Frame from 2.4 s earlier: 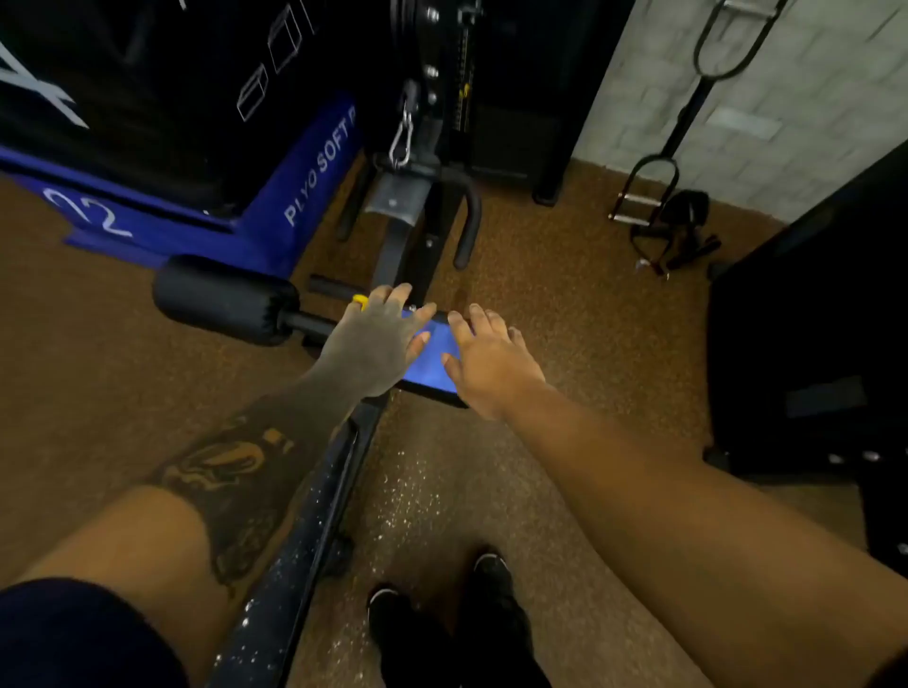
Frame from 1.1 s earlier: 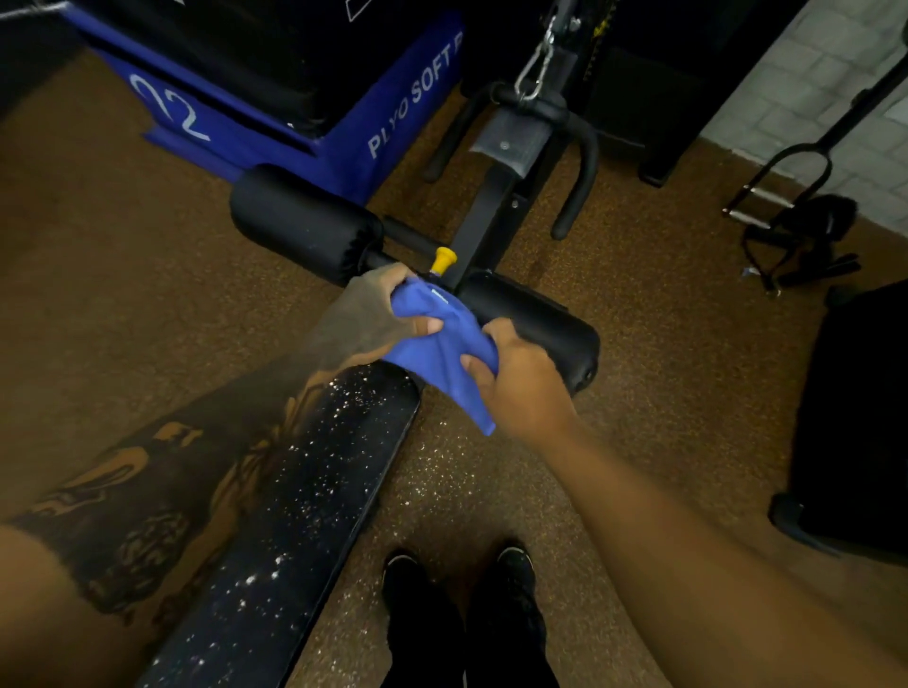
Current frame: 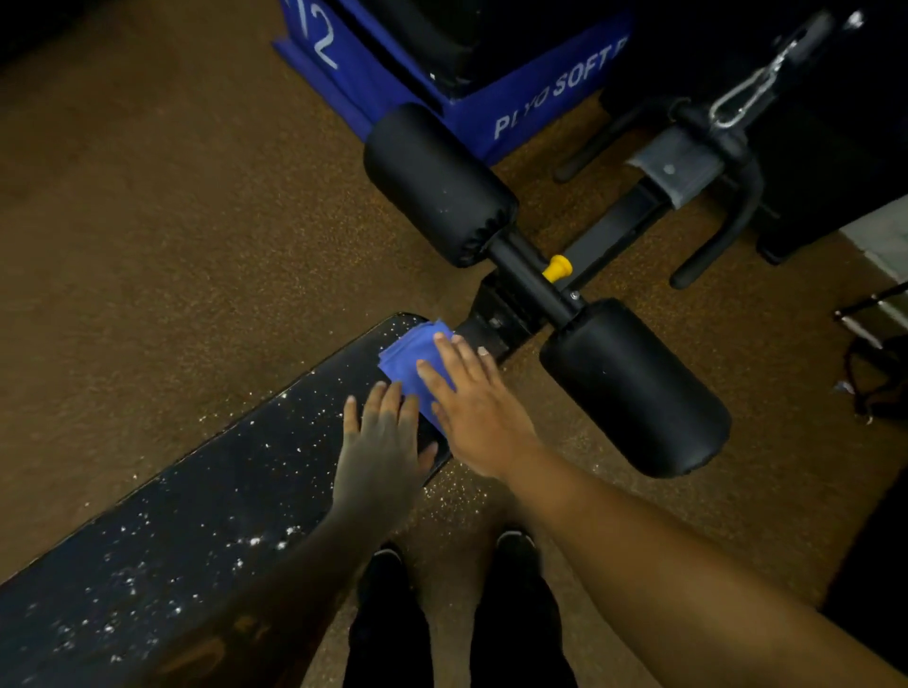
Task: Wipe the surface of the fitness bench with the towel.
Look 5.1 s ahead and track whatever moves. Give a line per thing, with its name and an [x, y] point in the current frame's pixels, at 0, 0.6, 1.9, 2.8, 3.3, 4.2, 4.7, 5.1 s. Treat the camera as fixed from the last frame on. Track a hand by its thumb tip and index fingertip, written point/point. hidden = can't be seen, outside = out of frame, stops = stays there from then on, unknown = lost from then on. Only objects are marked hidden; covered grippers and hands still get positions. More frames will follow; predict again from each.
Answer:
blue towel: [420, 366] [425, 363] [387, 365] [388, 381] [417, 400] [406, 382] [393, 377] [382, 360]
left hand: [431, 450]/[405, 401] [438, 462]/[388, 414] [428, 477]/[365, 415] [415, 485]/[358, 416] [413, 488]/[358, 416] [401, 491]/[332, 423] [399, 497]/[326, 425] [399, 498]/[318, 427]
right hand: [437, 403]/[427, 355] [418, 383]/[412, 335] [384, 395]/[367, 348] [391, 415]/[374, 366] [410, 442]/[408, 388] [377, 409]/[376, 359] [375, 396]/[356, 354] [356, 380]/[347, 333]

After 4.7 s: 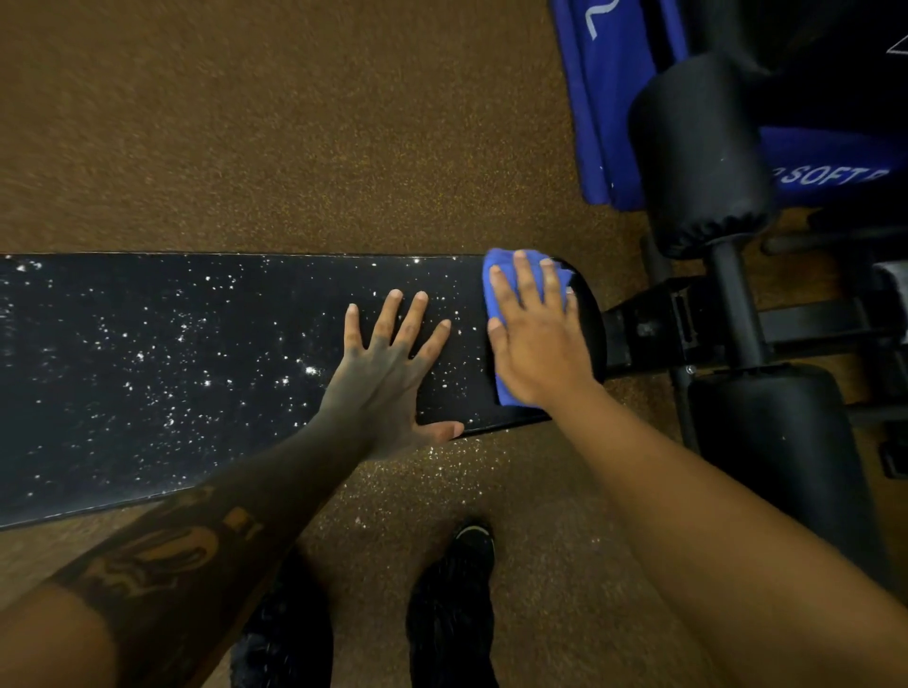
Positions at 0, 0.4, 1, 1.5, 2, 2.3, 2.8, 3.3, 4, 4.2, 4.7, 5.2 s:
blue towel: [525, 312] [524, 290] [503, 284] [503, 319] [499, 371] [498, 366] [502, 328] [446, 317] [447, 285] [402, 298] [436, 282] [429, 296]
left hand: [466, 424]/[441, 311] [464, 426]/[433, 308] [466, 426]/[421, 306] [456, 433]/[427, 312] [445, 446]/[428, 322] [441, 448]/[424, 321] [436, 449]/[392, 322] [429, 446]/[378, 322] [416, 435]/[369, 314] [398, 435]/[349, 309] [393, 445]/[345, 314] [387, 449]/[343, 316]
right hand: [497, 318]/[504, 268] [489, 292]/[508, 243] [470, 285]/[481, 238] [487, 334]/[491, 283] [462, 404]/[485, 352] [459, 394]/[483, 344] [473, 344]/[489, 293] [425, 344]/[428, 289] [424, 289]/[430, 241] [383, 317]/[379, 263] [404, 289]/[423, 243] [391, 320]/[401, 264]

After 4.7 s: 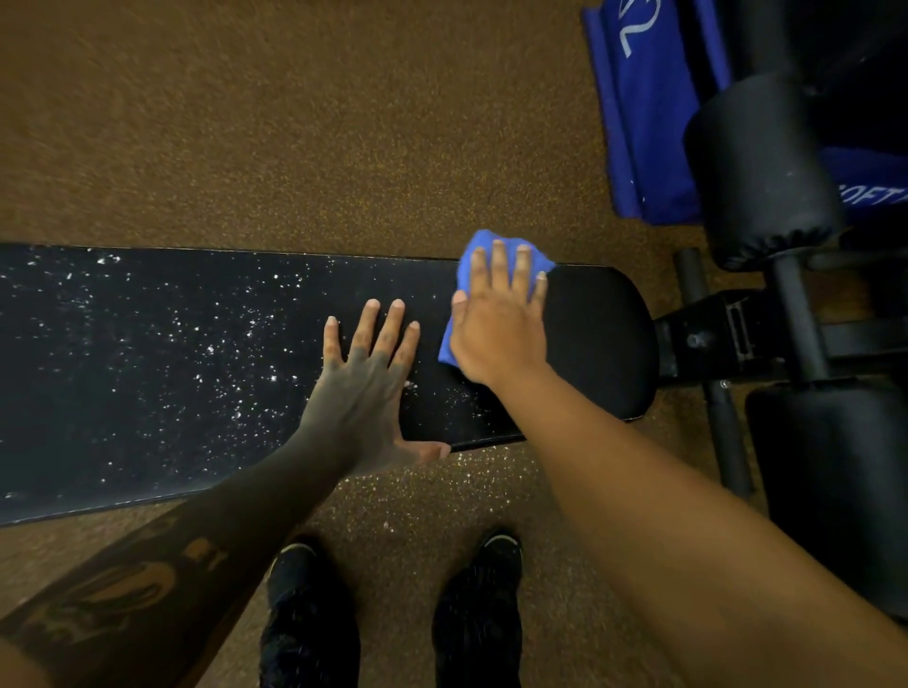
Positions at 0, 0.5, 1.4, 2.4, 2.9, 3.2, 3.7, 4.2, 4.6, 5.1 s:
blue towel: [494, 287] [488, 300] [528, 366] [454, 358] [461, 326] [443, 326] [448, 303] [387, 301] [417, 288] [390, 360]
left hand: [454, 445]/[408, 315] [449, 449]/[406, 317] [438, 459]/[411, 323] [425, 459]/[371, 328] [402, 463]/[348, 328] [391, 460]/[339, 326] [374, 458]/[328, 325] [376, 460]/[325, 327] [376, 459]/[320, 326] [356, 470]/[313, 330]
right hand: [464, 292]/[482, 248] [450, 322]/[460, 268] [500, 395]/[532, 348] [422, 393]/[433, 333] [427, 356]/[446, 300] [403, 344]/[430, 289] [409, 313]/[430, 263] [363, 311]/[364, 260] [389, 287]/[401, 242] [371, 393]/[375, 335]

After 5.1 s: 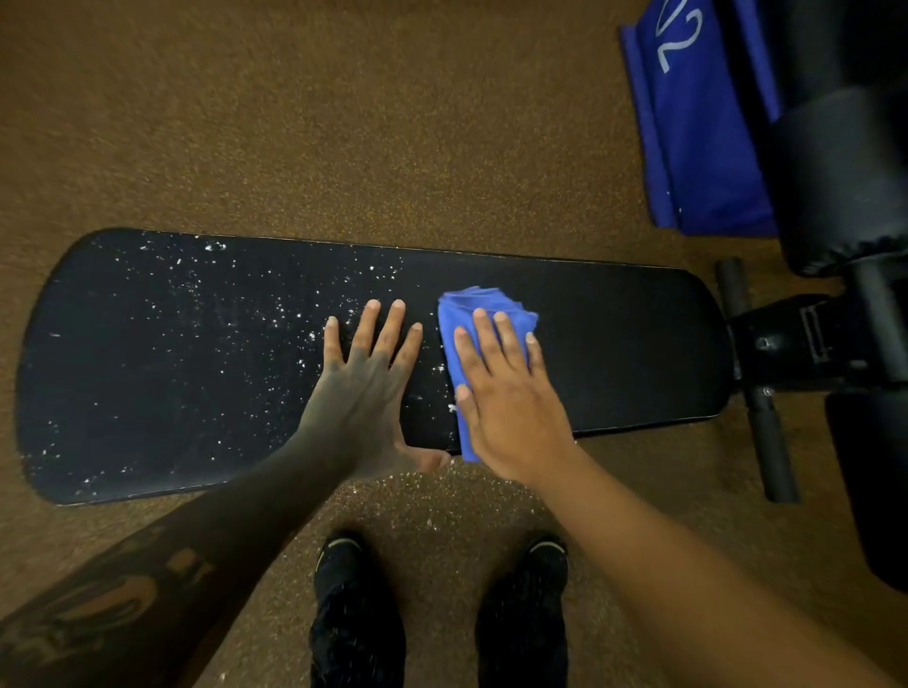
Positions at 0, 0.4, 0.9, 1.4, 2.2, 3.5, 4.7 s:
blue towel: [484, 352] [502, 362] [516, 365] [503, 383] [472, 380] [435, 344] [387, 276]
left hand: [456, 456]/[409, 320] [455, 461]/[413, 319] [445, 465]/[418, 323] [441, 463]/[408, 326] [415, 469]/[382, 330] [386, 465]/[334, 316] [358, 471]/[306, 325]
right hand: [466, 383]/[467, 327] [484, 389]/[495, 335] [487, 382]/[504, 330] [475, 406]/[495, 354] [429, 405]/[463, 348] [401, 371]/[411, 316] [368, 287]/[372, 239]

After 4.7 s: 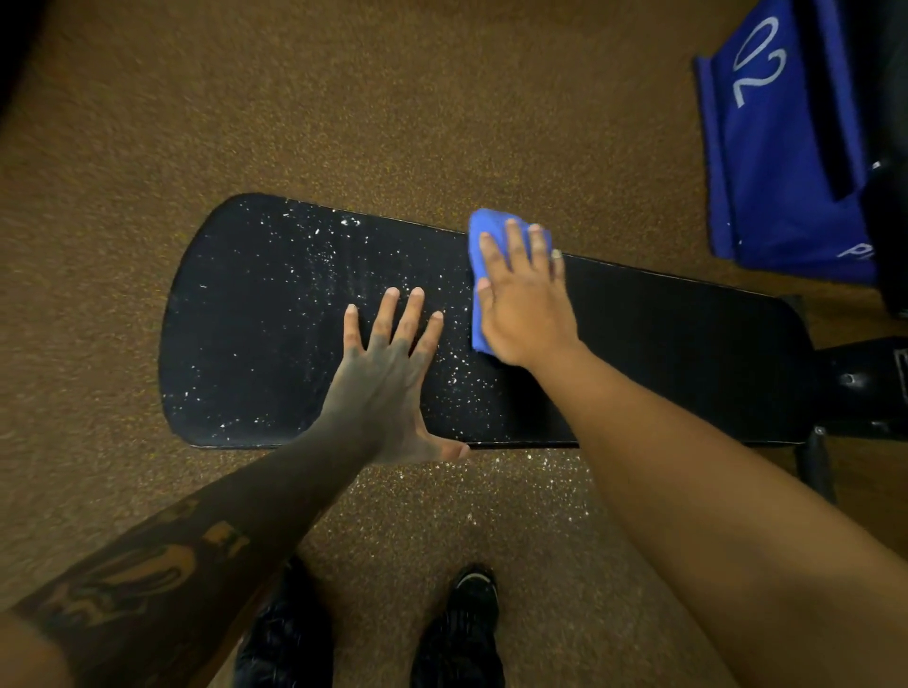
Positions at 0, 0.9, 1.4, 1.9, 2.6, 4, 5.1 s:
blue towel: [505, 270] [480, 280] [442, 315] [502, 324] [501, 387] [437, 295] [388, 246]
left hand: [474, 450]/[432, 306] [429, 444]/[387, 294] [426, 442]/[385, 297] [424, 442]/[388, 295] [424, 441]/[393, 297] [392, 446]/[350, 297] [370, 422]/[317, 281]
right hand: [488, 277]/[494, 233] [461, 286]/[474, 238] [425, 336]/[428, 284] [478, 341]/[497, 295] [473, 412]/[499, 366] [415, 307]/[431, 257] [376, 251]/[386, 204]

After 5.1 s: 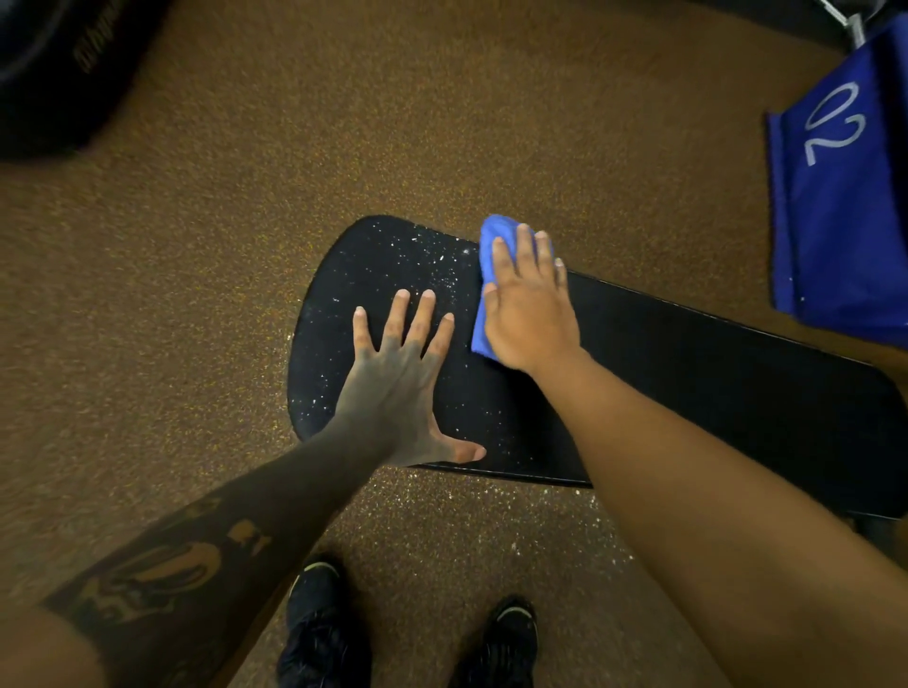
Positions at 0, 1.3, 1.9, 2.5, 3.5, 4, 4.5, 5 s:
blue towel: [505, 278] [434, 273] [421, 263] [418, 256] [372, 269] [389, 268] [380, 283] [336, 329]
left hand: [488, 450]/[444, 307] [412, 337]/[373, 271] [410, 336]/[374, 271] [336, 295]/[304, 272] [320, 297]/[324, 278] [307, 303]/[321, 286] [304, 312]/[346, 322] [299, 315]/[342, 324]
right hand: [496, 282]/[508, 239] [425, 295]/[415, 249] [416, 280]/[401, 236] [396, 271]/[392, 218] [372, 286]/[352, 247] [372, 293]/[360, 251] [368, 294]/[358, 248] [338, 361]/[313, 327]

